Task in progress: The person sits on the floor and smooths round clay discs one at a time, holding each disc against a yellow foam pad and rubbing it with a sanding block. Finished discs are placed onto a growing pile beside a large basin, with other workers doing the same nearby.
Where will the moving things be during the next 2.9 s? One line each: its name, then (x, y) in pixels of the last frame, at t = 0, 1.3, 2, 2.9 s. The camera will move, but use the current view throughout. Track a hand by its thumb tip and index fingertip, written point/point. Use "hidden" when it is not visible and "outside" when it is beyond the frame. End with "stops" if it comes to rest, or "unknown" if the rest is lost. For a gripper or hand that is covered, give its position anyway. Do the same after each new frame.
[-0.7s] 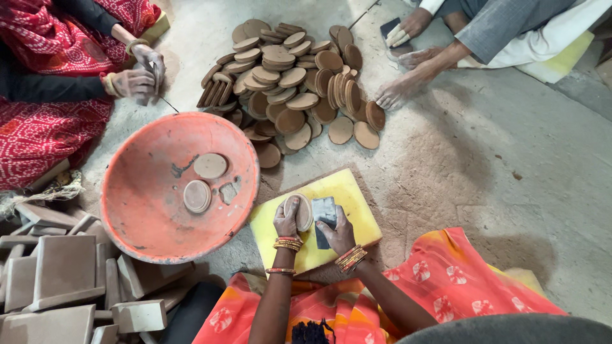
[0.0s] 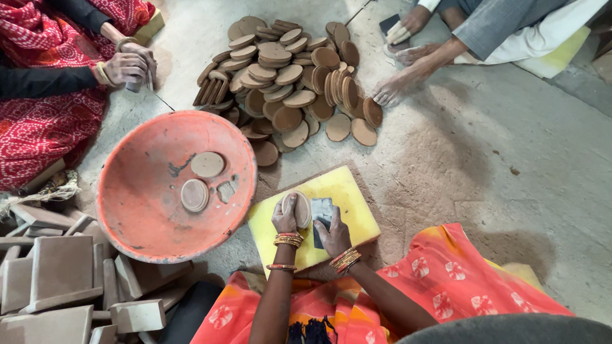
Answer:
right hand: (317, 222)/(330, 206) (314, 212)/(328, 193) (313, 220)/(326, 203) (319, 212)/(329, 195)

